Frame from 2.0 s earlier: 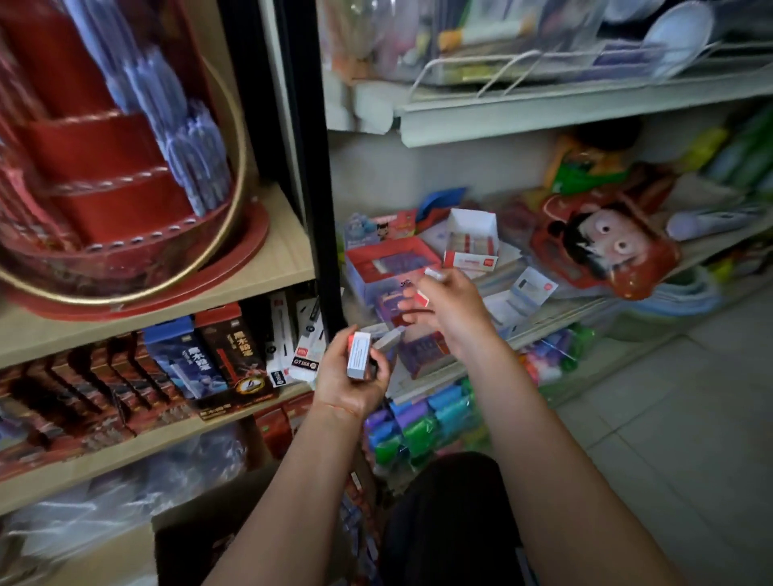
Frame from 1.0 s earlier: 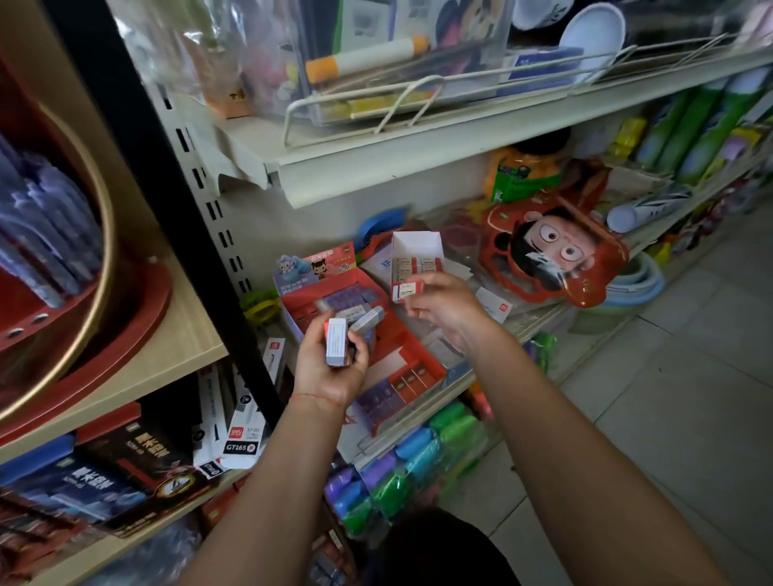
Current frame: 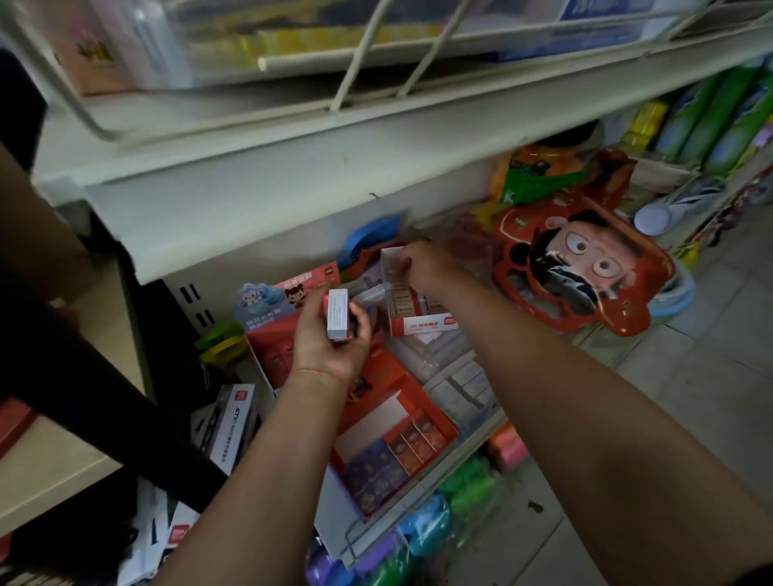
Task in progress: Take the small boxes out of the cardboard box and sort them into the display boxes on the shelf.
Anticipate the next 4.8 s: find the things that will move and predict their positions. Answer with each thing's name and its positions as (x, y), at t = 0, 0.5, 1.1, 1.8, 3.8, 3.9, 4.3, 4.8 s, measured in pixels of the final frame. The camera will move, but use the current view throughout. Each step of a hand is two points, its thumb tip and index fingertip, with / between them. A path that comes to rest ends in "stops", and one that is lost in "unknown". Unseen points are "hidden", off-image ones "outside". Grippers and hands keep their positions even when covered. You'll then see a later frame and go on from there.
white eraser box with printed side: (338, 313) (316, 345) (361, 396) (394, 403) (400, 412) (402, 415) (414, 391) (478, 394)
grey and white eraser box: (355, 336) (356, 317) (502, 333) hidden hidden hidden hidden hidden
grey and white eraser box: (331, 330) (333, 311) (385, 357) (417, 365) hidden hidden hidden hidden
blue eraser box: hidden hidden (393, 380) (423, 388) hidden hidden hidden hidden
left hand: (335, 278)/(349, 283) (313, 308)/(328, 316) (367, 353)/(374, 355) (402, 361)/(421, 367) unknown
right hand: (398, 267)/(394, 276) (353, 321)/(358, 309) (495, 344)/(498, 345) (468, 374)/(462, 376) (385, 409)/(388, 393) (389, 408)/(390, 393) (406, 380)/(405, 363) (486, 376)/(478, 376)

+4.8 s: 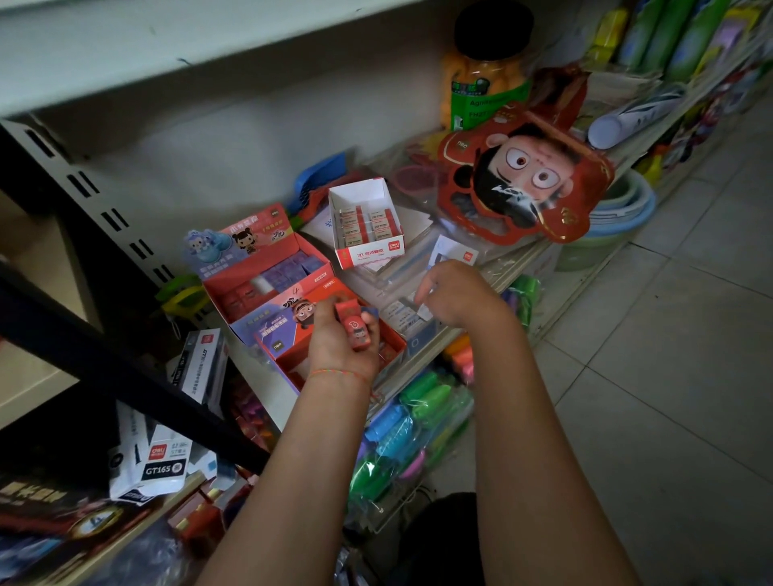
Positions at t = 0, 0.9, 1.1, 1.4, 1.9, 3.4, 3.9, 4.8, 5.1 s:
small white eraser box: hidden (368, 297) (369, 299) (372, 299) (380, 294) (423, 276) hidden hidden hidden
blue eraser box: hidden (347, 305) (346, 306) (358, 304) (354, 305) (360, 307) (359, 309) (351, 307) (374, 269)
red cartoon eraser box: (353, 324) (343, 335) (340, 337) (357, 336) (352, 333) (355, 334) (356, 336) (342, 337) (338, 338)
left hand: (349, 291)/(352, 299) (349, 291)/(362, 290) (346, 290)/(362, 287) (360, 290)/(371, 287) (355, 291)/(364, 288) (359, 293)/(369, 294) (358, 294)/(367, 295) (347, 291)/(364, 279) (342, 292)/(367, 282)
right hand: (429, 291)/(425, 294) (391, 267)/(391, 287) (362, 280)/(374, 303) (374, 294)/(368, 289) (382, 286)/(376, 280) (424, 268)/(431, 265) (431, 289)/(439, 273) (361, 293)/(372, 309) (388, 253)/(382, 260)

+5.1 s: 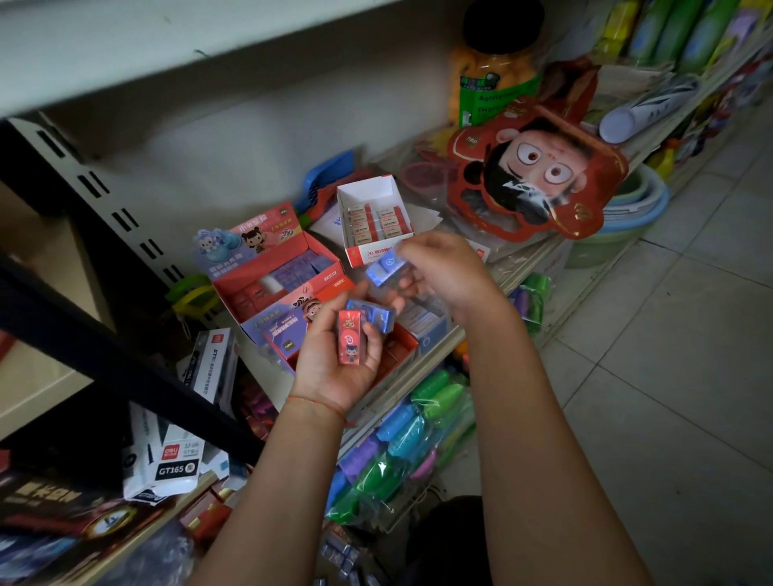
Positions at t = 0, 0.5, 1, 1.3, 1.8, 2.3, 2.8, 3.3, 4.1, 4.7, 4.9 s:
blue eraser box: (385, 267) (380, 255) (316, 256) (271, 252) hidden hidden hidden hidden hidden hidden hidden
blue eraser box: (374, 315) (351, 316) (294, 322) (294, 321) (290, 317) (298, 245) (284, 220) (296, 240) hidden hidden hidden
red cartoon eraser box: (350, 337) (327, 338) (306, 334) (294, 331) (276, 327) (273, 329) (274, 313) (277, 320) (281, 321) (271, 301) (265, 261)
left hand: (354, 291)/(378, 281) (341, 296)/(350, 292) (287, 294)/(288, 288) (285, 290)/(284, 274) (274, 291)/(273, 275) (269, 290)/(286, 287) (270, 280)/(278, 281) (271, 284)/(286, 295) (269, 284)/(285, 290) (255, 280)/(285, 265) (262, 291)/(280, 283)
right hand: (399, 251)/(393, 259) (377, 261)/(383, 238) (319, 266)/(316, 267) (270, 260)/(273, 241) (275, 254)/(274, 260) (299, 240)/(295, 235) (282, 238)/(277, 220) (286, 229)/(291, 229) (299, 246)/(286, 238) (269, 326)/(276, 299) (265, 286)/(260, 244)

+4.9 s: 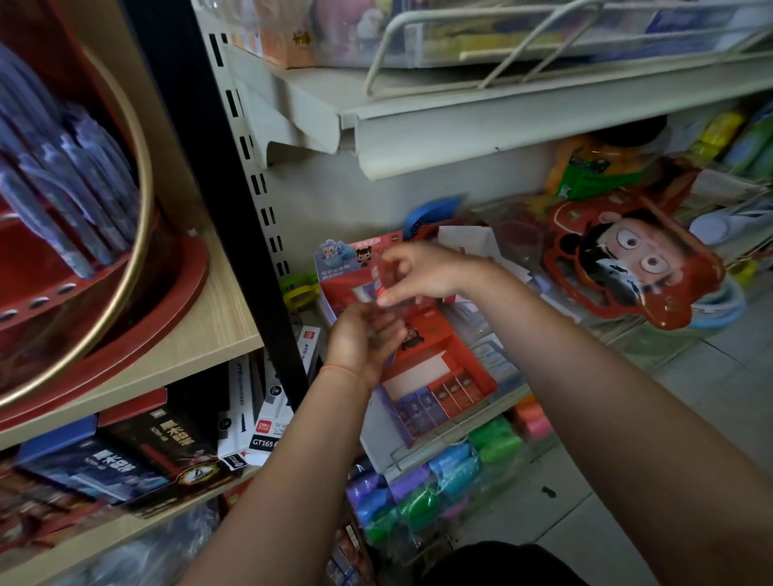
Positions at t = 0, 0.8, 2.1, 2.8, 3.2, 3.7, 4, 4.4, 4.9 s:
red cartoon eraser box: (382, 280) (359, 293) hidden hidden hidden hidden hidden hidden hidden
grey eraser box with white end: hidden (346, 328) (344, 327) (354, 339) (378, 328) (523, 326) (521, 344) (514, 342) hidden
left hand: (371, 305)/(387, 302) (362, 328)/(374, 318) (362, 329)/(377, 318) (346, 308)/(381, 313) (343, 288)/(394, 290) (499, 365)/(493, 339) (512, 364)/(494, 334) (511, 364)/(502, 353) (511, 364)/(508, 345)
right hand: (380, 303)/(377, 264) (360, 304)/(358, 298) (354, 291)/(360, 280) (368, 285)/(358, 289) (369, 336)/(378, 337) (527, 323)/(530, 312) (536, 334)/(520, 327) (532, 332)/(518, 326) (532, 343)/(522, 339)

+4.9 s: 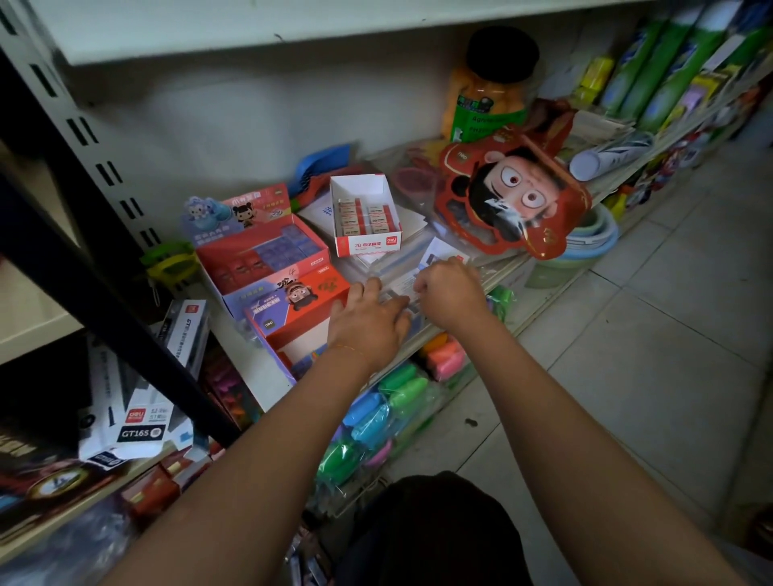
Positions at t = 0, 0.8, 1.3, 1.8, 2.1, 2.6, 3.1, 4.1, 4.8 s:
left hand: (407, 309)/(406, 292) outside outside outside outside outside outside outside outside
right hand: (427, 286)/(419, 284) (135, 580)/outside outside outside outside outside outside outside outside

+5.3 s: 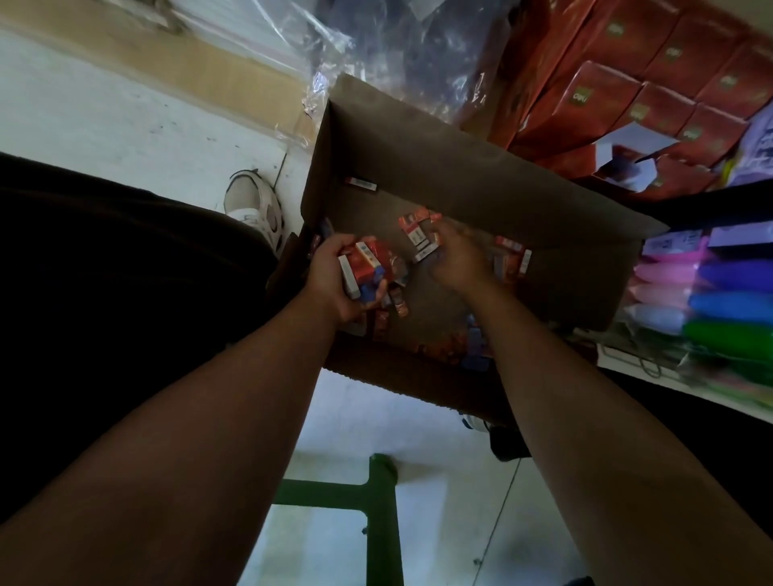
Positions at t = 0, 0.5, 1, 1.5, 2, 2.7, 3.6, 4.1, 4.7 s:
bunch of red, blue and white eraser boxes: (365, 268) (356, 267) (359, 268) (382, 264) outside outside hidden hidden hidden
left hand: (360, 239)/(380, 245) (351, 238)/(367, 245) (353, 238)/(370, 245) (379, 226)/(403, 236) outside unknown
right hand: (427, 264)/(427, 230) (421, 252)/(403, 220) (425, 260)/(413, 258) (423, 233)/(421, 212) unknown

